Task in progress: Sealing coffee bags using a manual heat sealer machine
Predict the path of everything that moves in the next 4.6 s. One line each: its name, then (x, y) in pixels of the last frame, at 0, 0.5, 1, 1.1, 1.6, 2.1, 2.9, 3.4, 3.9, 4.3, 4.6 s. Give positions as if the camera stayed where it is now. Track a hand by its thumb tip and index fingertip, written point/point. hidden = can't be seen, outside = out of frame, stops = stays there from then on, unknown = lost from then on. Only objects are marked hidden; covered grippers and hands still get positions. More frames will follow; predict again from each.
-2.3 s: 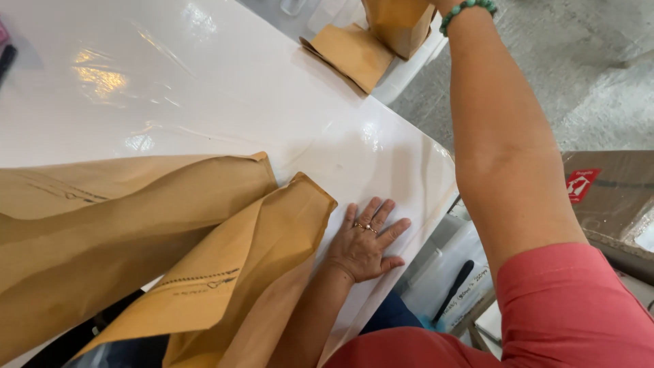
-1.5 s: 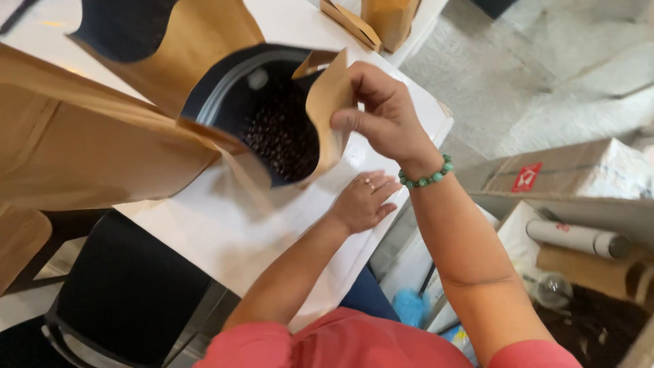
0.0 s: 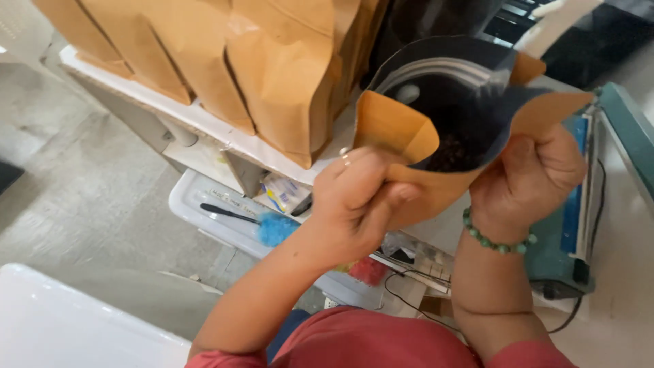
kraft paper coffee bag: (445, 153) (456, 144) (518, 155) (517, 154) (521, 167) (509, 164) (517, 154) (508, 158) (500, 162) (506, 167) (506, 168)
left hand: (404, 183)/(401, 184) (440, 138)/(428, 82) (482, 184)/(474, 118) (492, 197)/(477, 122) (505, 132)/(499, 92) (493, 121)/(490, 113) (471, 148)/(469, 132) (496, 137)/(492, 130) (509, 126)/(501, 118) (468, 124)/(484, 98) (468, 145)/(521, 120)
right hand: (514, 137)/(503, 132) (531, 140)/(571, 112) (504, 172)/(516, 153) (517, 174)/(518, 150) (599, 194)/(629, 163) (570, 165)/(558, 164) (500, 194)/(534, 181) (550, 163)/(584, 136) (551, 142)/(571, 136) (551, 159)/(572, 164) (554, 160)/(570, 161)

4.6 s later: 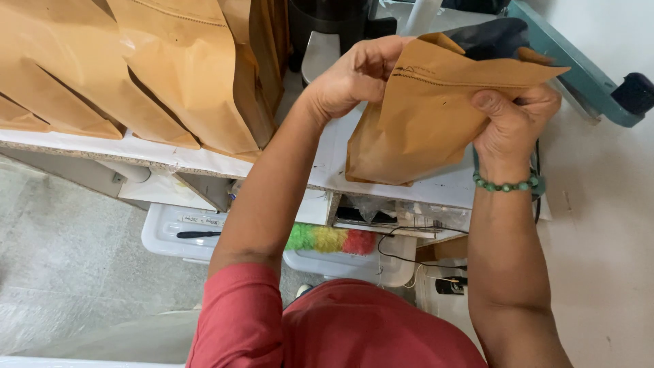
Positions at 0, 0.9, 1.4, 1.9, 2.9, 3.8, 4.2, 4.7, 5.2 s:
kraft paper coffee bag: (434, 110) (429, 114) (426, 112) (435, 103) (427, 108) (391, 120) (397, 108) (413, 105) (409, 102)
left hand: (394, 100)/(432, 62) (430, 100)/(436, 70) (430, 80)/(445, 52) (428, 56)/(433, 64) (415, 76)/(414, 87) (410, 107)/(428, 65) (388, 97)/(352, 36) (386, 71)/(379, 74) (378, 73)/(347, 91)
right hand: (473, 91)/(489, 87) (468, 91)/(482, 79) (466, 80)/(475, 61) (471, 74)/(479, 46) (501, 51)/(511, 37) (400, 118)/(425, 64) (447, 88)/(461, 118) (463, 66)/(459, 45) (434, 102)/(458, 53)

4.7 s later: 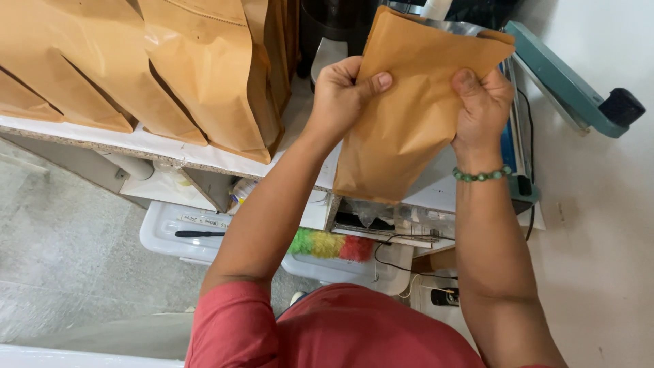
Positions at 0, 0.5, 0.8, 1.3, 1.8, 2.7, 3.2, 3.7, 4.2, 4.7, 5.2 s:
kraft paper coffee bag: (414, 107) (410, 103) (408, 103) (396, 101) (394, 101) (418, 116) (427, 113) (434, 106) (427, 119) (424, 114) (410, 101)
left hand: (390, 75)/(383, 78) (382, 75)/(352, 92) (376, 77)/(344, 98) (397, 101)/(345, 21) (380, 160)/(342, 55) (429, 73)/(429, 46) (432, 50)/(432, 37) (417, 67)/(398, 48) (407, 88)/(396, 64) (429, 56)/(427, 40) (406, 40)/(407, 31)
right hand: (461, 72)/(458, 54) (433, 104)/(457, 60) (438, 103)/(449, 91) (459, 65)/(451, 86) (383, 154)/(404, 70) (458, 97)/(477, 100) (484, 69)/(486, 72) (470, 80)/(478, 76) (435, 99)/(459, 89) (458, 79)/(470, 78) (447, 87)/(445, 91)

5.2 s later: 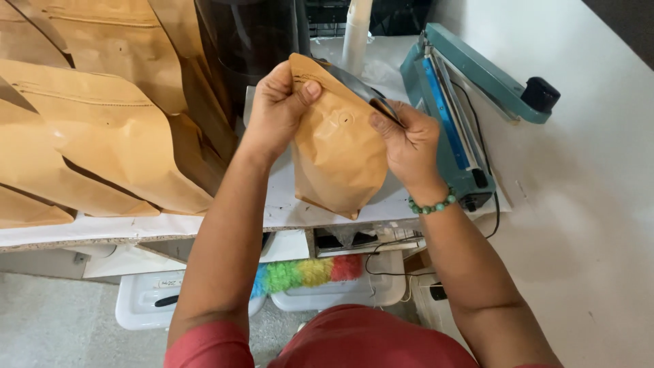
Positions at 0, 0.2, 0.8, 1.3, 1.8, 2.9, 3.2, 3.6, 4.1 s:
kraft paper coffee bag: (342, 138) (345, 141) (338, 127) (391, 158) (391, 156) (402, 146) (396, 153) (428, 118) (409, 107)
left hand: (319, 86)/(320, 75) (328, 93)/(320, 75) (317, 68)/(327, 63) (437, 105)/(438, 111) (426, 112)/(417, 119) (424, 107)/(426, 103) (432, 109)/(423, 110) (432, 68)/(432, 71) (385, 64)/(367, 20)
right hand: (373, 118)/(374, 120) (366, 123)/(366, 108) (381, 108)/(382, 91) (431, 178)/(427, 171) (455, 154)/(435, 149) (433, 169)/(432, 173) (447, 179)/(444, 174) (472, 156)/(458, 165) (478, 81)/(495, 76)

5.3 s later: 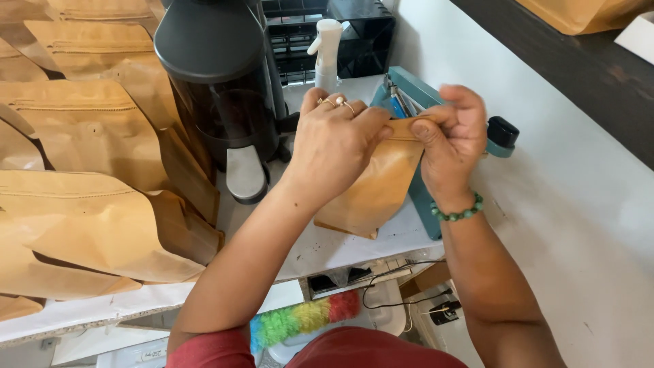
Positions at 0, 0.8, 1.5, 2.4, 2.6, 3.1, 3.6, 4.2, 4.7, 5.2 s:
kraft paper coffee bag: (376, 176) (373, 196) (364, 166) (383, 182) (378, 201) (383, 189) (382, 187) (378, 188) (381, 191) (383, 189)
teal heat sealer with lever arm: (424, 94) (424, 94) (424, 94) (424, 94) (424, 94) (424, 94) (424, 94) (424, 94) (484, 109) (473, 121)
left hand: (389, 128)/(381, 119) (385, 127)/(383, 138) (342, 141)/(333, 152) (394, 133)/(389, 142) (415, 150)/(402, 157) (397, 151)/(394, 154) (399, 146)/(399, 148) (395, 148)/(396, 151) (411, 151)/(402, 155) (405, 146)/(407, 150)
right hand: (415, 115)/(431, 106) (412, 121)/(406, 133) (397, 134)/(400, 145) (422, 203)/(420, 232) (430, 211)/(432, 224) (428, 200)/(428, 206) (425, 196)/(425, 199) (450, 207)/(449, 216) (476, 140)/(501, 159) (466, 163)/(486, 182)

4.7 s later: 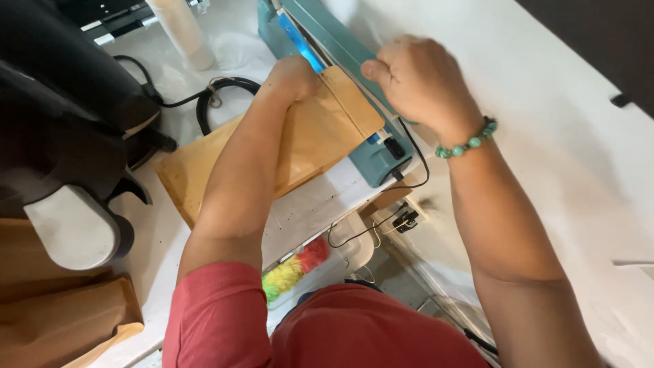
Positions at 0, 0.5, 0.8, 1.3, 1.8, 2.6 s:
teal heat sealer with lever arm: (342, 43) (344, 57) (345, 56) (341, 54) (343, 56) (338, 60)
right hand: (368, 65)/(403, 84) (368, 94)/(396, 112) (368, 98)/(395, 115) (367, 96)/(394, 112) (367, 95)/(393, 111) (365, 104)/(393, 120)

